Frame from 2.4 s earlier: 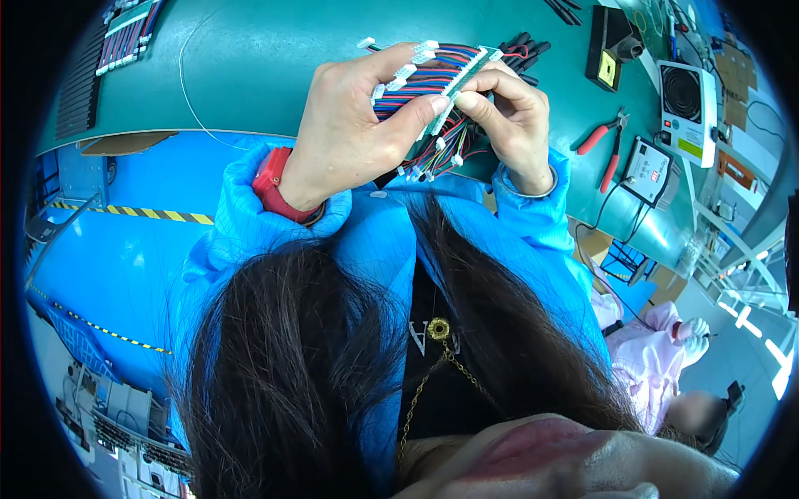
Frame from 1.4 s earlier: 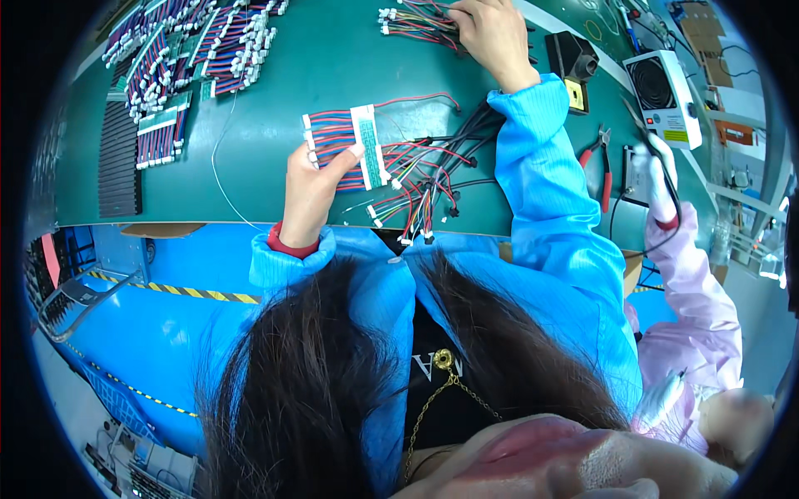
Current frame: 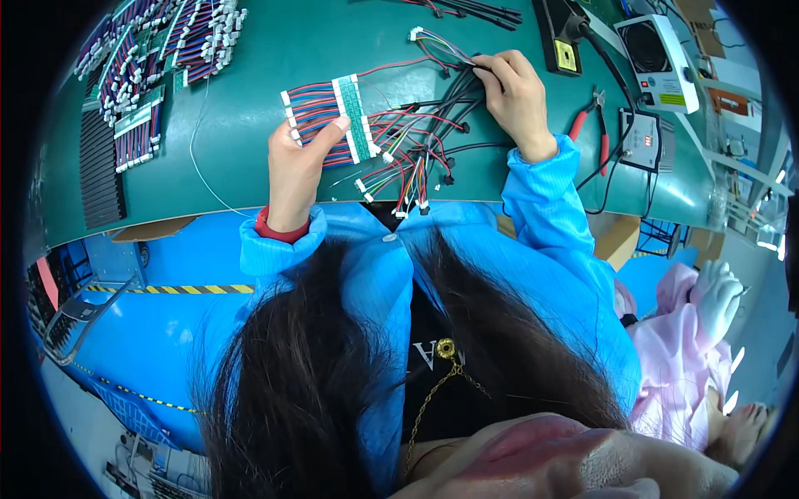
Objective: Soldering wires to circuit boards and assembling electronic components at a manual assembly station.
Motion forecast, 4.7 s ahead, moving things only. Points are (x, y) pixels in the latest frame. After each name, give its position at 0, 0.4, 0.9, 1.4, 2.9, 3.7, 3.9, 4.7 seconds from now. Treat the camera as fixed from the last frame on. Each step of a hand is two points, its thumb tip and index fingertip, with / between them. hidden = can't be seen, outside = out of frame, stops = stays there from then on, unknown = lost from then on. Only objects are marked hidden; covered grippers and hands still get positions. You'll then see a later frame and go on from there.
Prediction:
green circuit board panel with attached wires: (347, 120) (349, 121) (349, 121) (351, 121) (396, 121) (410, 124) (412, 123) (420, 122)
black cable harness with white plugs: (464, 61) (464, 59) (452, 63) (451, 62) (455, 140) (450, 132) (451, 132) (455, 137)
left hand: (344, 122)/(341, 108) (345, 124)/(343, 111) (345, 122)/(343, 110) (345, 123)/(346, 112) (393, 123)/(389, 104) (410, 128)/(407, 108) (413, 130)/(409, 108) (417, 131)/(414, 108)
right hand: (483, 72)/(480, 62) (472, 56)/(474, 44) (434, 60)/(432, 53) (444, 42)/(445, 34) (448, 127)/(443, 120) (436, 118)/(428, 114) (438, 120)/(431, 116) (442, 122)/(437, 117)

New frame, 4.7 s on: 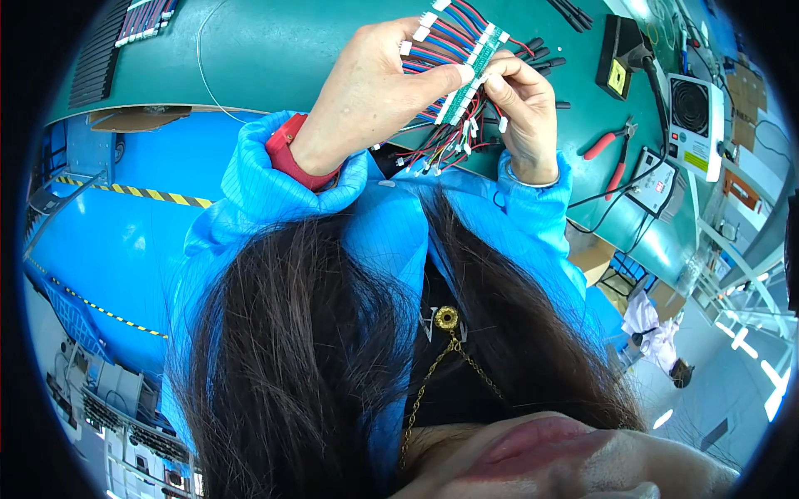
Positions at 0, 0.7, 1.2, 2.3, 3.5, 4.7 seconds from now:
green circuit board panel with attached wires: (464, 71) (469, 72) (470, 72) (469, 77) (465, 78) (409, 53)
left hand: (462, 76)/(466, 53) (468, 77)/(470, 53) (472, 79)/(473, 54) (465, 82)/(464, 55) (465, 86)/(465, 57) (415, 51)/(415, 35)
right hand: (486, 80)/(482, 74) (489, 78)/(484, 72) (487, 76)/(484, 72) (486, 81)/(481, 74) (480, 87)/(484, 81) (475, 52)/(477, 42)

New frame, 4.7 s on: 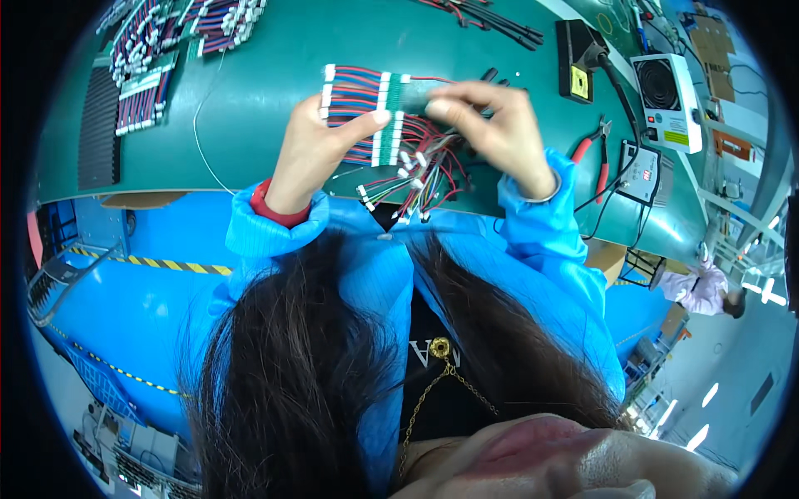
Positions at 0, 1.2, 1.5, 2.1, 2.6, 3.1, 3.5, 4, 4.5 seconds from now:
green circuit board panel with attached wires: (381, 119) (352, 113) (354, 117) (356, 117) (357, 116) (358, 116) (365, 112) (397, 122) (411, 134)
black cable harness with white plugs: hidden (482, 48) (473, 41) (458, 26) (453, 26) (458, 39) (546, 141) (439, 129) (470, 170)
left hand: (384, 116)/(382, 100) (353, 111)/(352, 98) (353, 114)/(352, 103) (355, 114)/(355, 102) (357, 113)/(356, 101) (357, 113)/(356, 101) (365, 110)/(365, 95) (398, 123)/(395, 103) (410, 136)/(409, 117)
right hand: (437, 103)/(438, 92) (501, 49)/(499, 47) (485, 40)/(487, 30) (446, 21)/(444, 14) (440, 18)/(439, 12) (452, 29)/(449, 23) (548, 127)/(550, 126) (431, 111)/(428, 108) (462, 185)/(463, 180)

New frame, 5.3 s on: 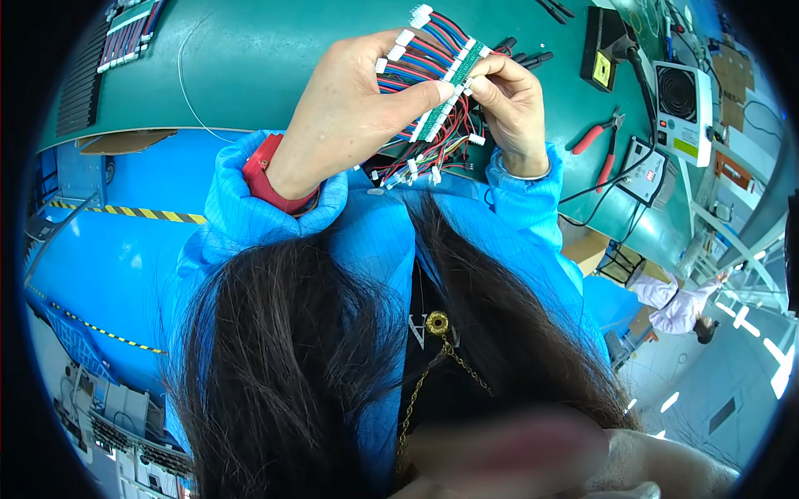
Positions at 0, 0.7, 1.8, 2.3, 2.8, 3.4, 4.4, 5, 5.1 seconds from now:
green circuit board panel with attached wires: (444, 87) (444, 90) (409, 78) (370, 58) stops
black cable harness with white plugs: (479, 112) (475, 113) (455, 107) hidden hidden hidden hidden hidden hidden
black cable harness with white plugs: hidden hidden hidden hidden hidden outside (486, 2) outside outside
left hand: (447, 90)/(450, 64) (443, 94)/(446, 66) (412, 78)/(415, 63) (370, 56)/(373, 42) stops
right hand: (469, 83)/(464, 76) (466, 84)/(462, 77) (439, 73)/(436, 68) outside outside outside (532, 33)/(537, 26) outside outside

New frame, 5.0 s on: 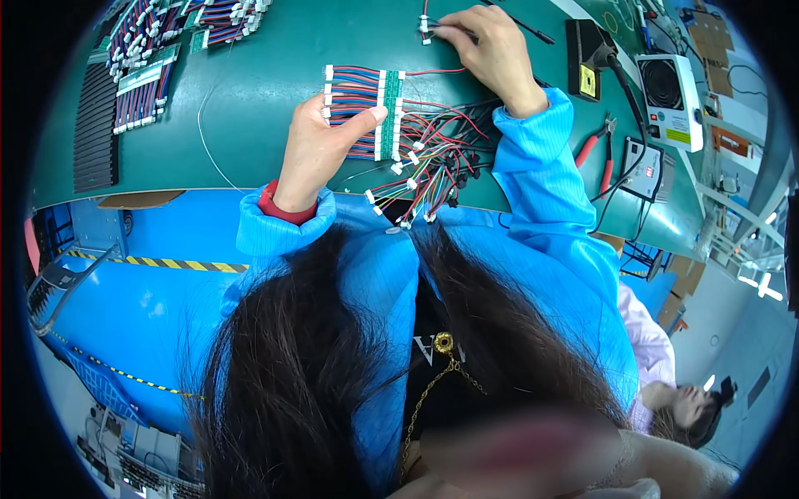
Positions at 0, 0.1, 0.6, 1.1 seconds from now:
right hand: (447, 32)/(448, 28) (457, 25)/(457, 21) (445, 40)/(427, 31) (436, 14)/(435, 8)

